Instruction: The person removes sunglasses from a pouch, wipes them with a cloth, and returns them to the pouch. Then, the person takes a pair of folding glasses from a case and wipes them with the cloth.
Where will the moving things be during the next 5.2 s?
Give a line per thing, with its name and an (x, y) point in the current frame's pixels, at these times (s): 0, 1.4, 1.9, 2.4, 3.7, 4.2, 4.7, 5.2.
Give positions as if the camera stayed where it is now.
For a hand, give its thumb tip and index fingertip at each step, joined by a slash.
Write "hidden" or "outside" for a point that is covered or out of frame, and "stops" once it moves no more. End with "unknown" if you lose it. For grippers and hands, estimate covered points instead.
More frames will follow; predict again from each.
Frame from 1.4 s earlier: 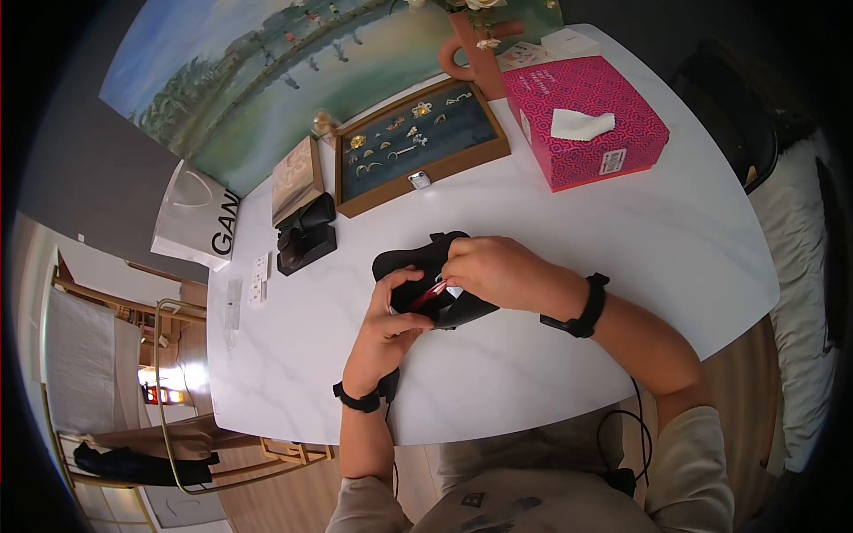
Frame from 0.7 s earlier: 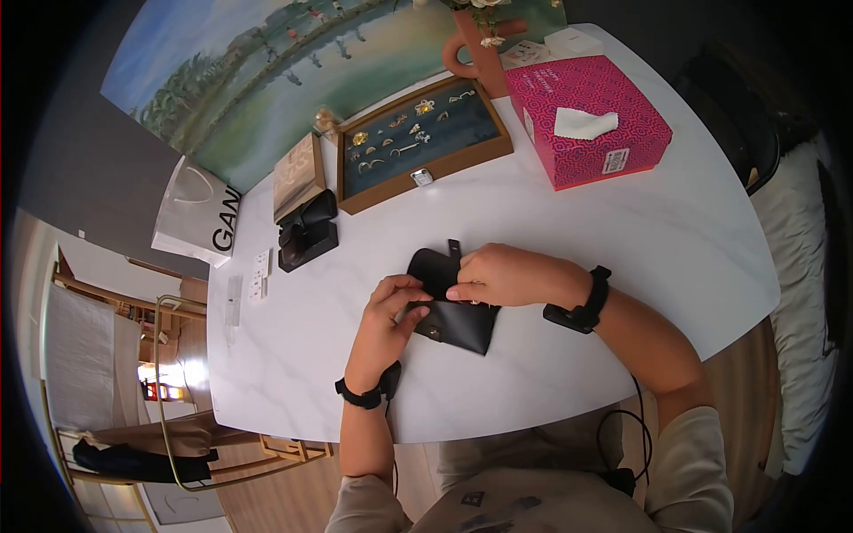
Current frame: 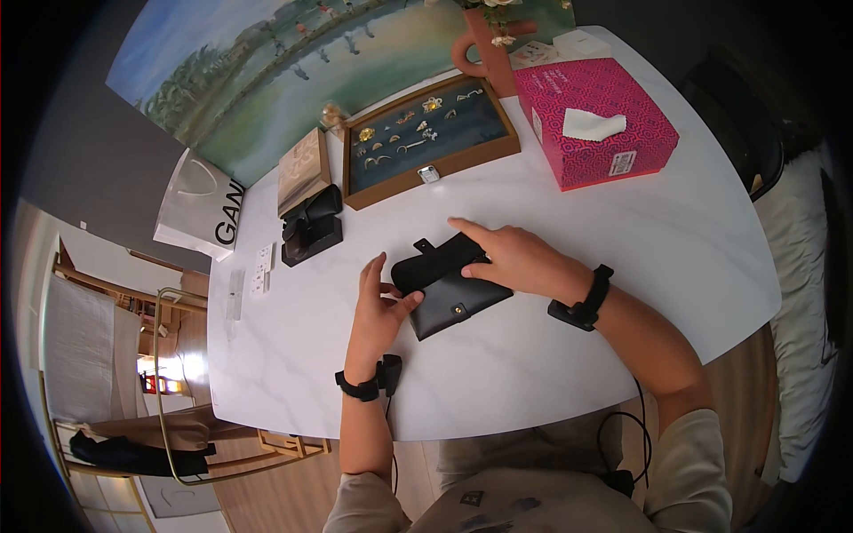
black leather glasses pouch: (450, 290) (455, 299) (446, 277) (448, 278) (392, 285) (347, 291) (323, 294) (323, 291)
left hand: (420, 293)/(390, 256) (448, 333)/(453, 292) (438, 320)/(438, 287) (439, 321)/(437, 287) (393, 310)/(390, 291) (359, 313)/(354, 306) (333, 324)/(325, 310) (324, 326)/(325, 304)
right hand: (474, 274)/(471, 232) (457, 264)/(456, 253) (463, 282)/(462, 281) (477, 294)/(478, 295) (459, 280)/(461, 284) stops

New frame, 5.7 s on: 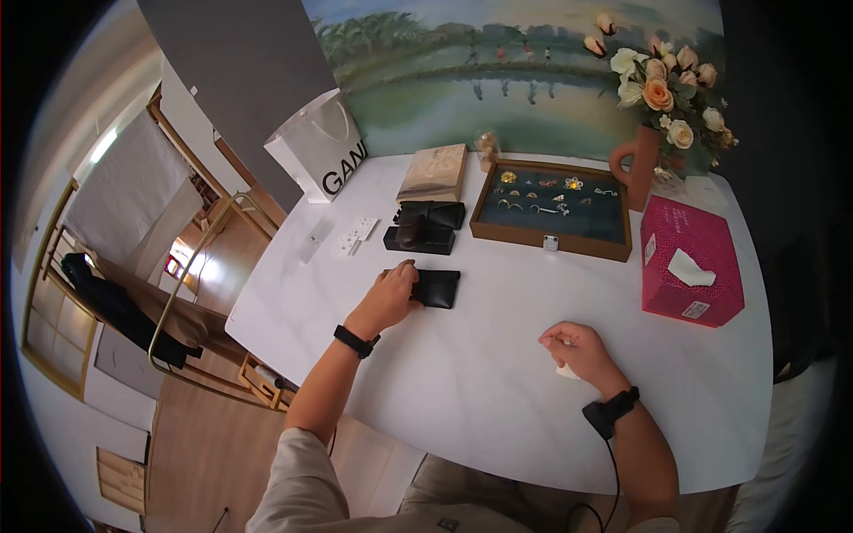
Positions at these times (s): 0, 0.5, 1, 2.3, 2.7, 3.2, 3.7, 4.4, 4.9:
black leather glasses pouch: (424, 286) (344, 300) (330, 300) stops
small brown leather case: (408, 232) (408, 232) (408, 232) (547, 329) (556, 343) (561, 346) (556, 337) (558, 326) (547, 301)
white cleaning cloth: (566, 370) (569, 369) (569, 366) (573, 363) (587, 359) (589, 350) (586, 364) (594, 347) (592, 349)
left hand: (417, 304)/(416, 281) (356, 302)/(334, 286) (414, 247)/(388, 218) (545, 331)/(559, 304) (553, 353)/(564, 306) (554, 363)/(570, 310) (549, 355)/(561, 297) (547, 337)/(555, 300) (521, 305)/(534, 301)
right hand: (546, 342)/(543, 344) (555, 340)/(544, 335) (556, 339)/(554, 338) (552, 334)/(559, 311) (585, 304)/(576, 322) (591, 304)/(591, 316) (568, 330)/(563, 331) (591, 307)/(584, 311) (587, 309)/(582, 313)

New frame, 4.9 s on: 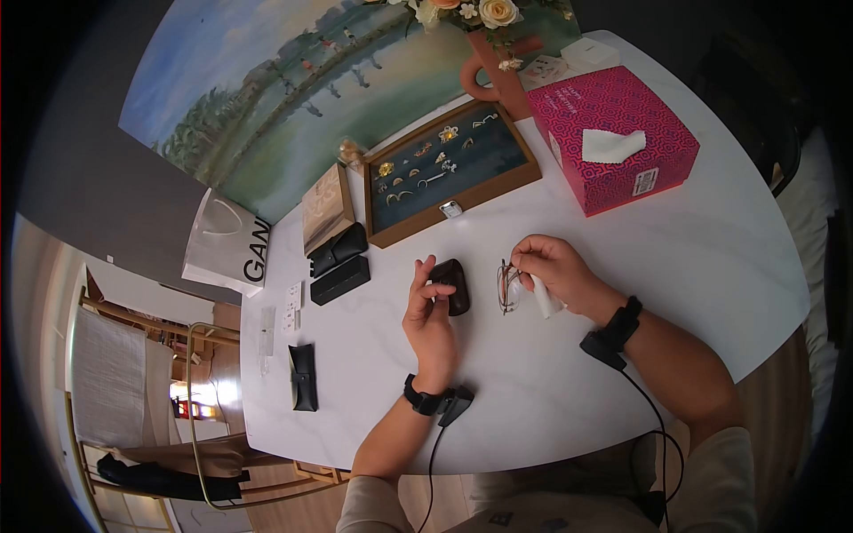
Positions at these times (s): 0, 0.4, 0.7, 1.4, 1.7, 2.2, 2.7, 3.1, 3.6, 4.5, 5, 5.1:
metal folding glasses: (507, 286) (504, 291) (507, 298) (488, 293) (486, 308) (508, 332) (514, 323) (508, 324) (507, 325) (498, 317) (502, 324) (503, 326)
white cleaning cloth: (545, 297) (545, 300) (547, 303) (548, 301) (554, 324) (549, 324) (549, 325) (550, 296) (548, 299) (562, 281) (518, 275) (513, 275)
left hand: (444, 297)/(451, 287) (506, 314)/(499, 296) (495, 304)/(500, 298) (467, 293)/(472, 276) (451, 287)/(463, 275) (485, 298)/(501, 293) (504, 310)/(504, 285) (503, 317)/(499, 284) (502, 313)/(505, 283) (489, 305)/(494, 282) stops
right hand: (514, 260)/(512, 266) (512, 265)/(509, 271) (511, 271)/(508, 277) (512, 265)/(508, 272) (505, 311)/(515, 322) (500, 309)/(501, 307) (503, 302)/(507, 309) (521, 246)/(512, 269) (518, 236)/(496, 270) (546, 216)/(507, 244) (532, 260)/(509, 239) (527, 268)/(505, 242)

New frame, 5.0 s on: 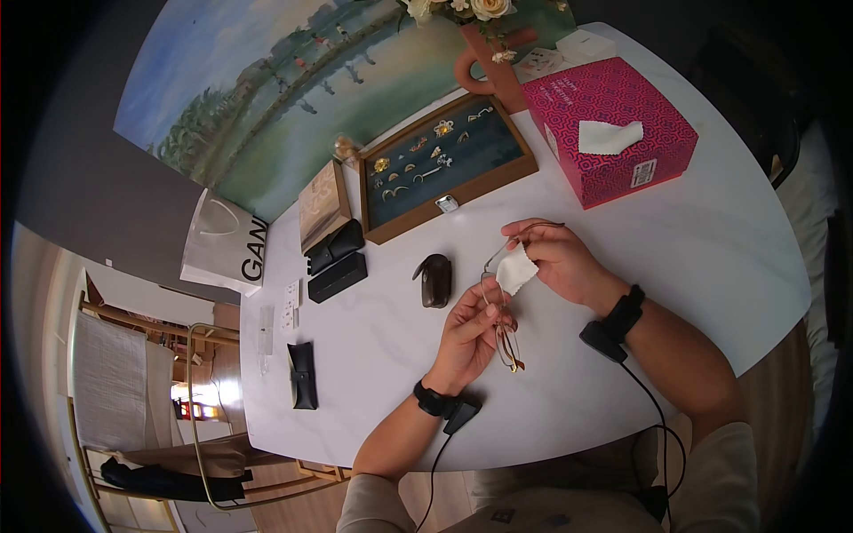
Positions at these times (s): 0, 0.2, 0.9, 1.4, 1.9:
white cleaning cloth: (516, 269) (510, 269) (504, 263) (524, 231) (500, 269)
right hand: (529, 254)/(506, 233) (524, 262)/(502, 236) (512, 260)/(502, 238) (536, 217)/(532, 202) (514, 252)/(503, 239)

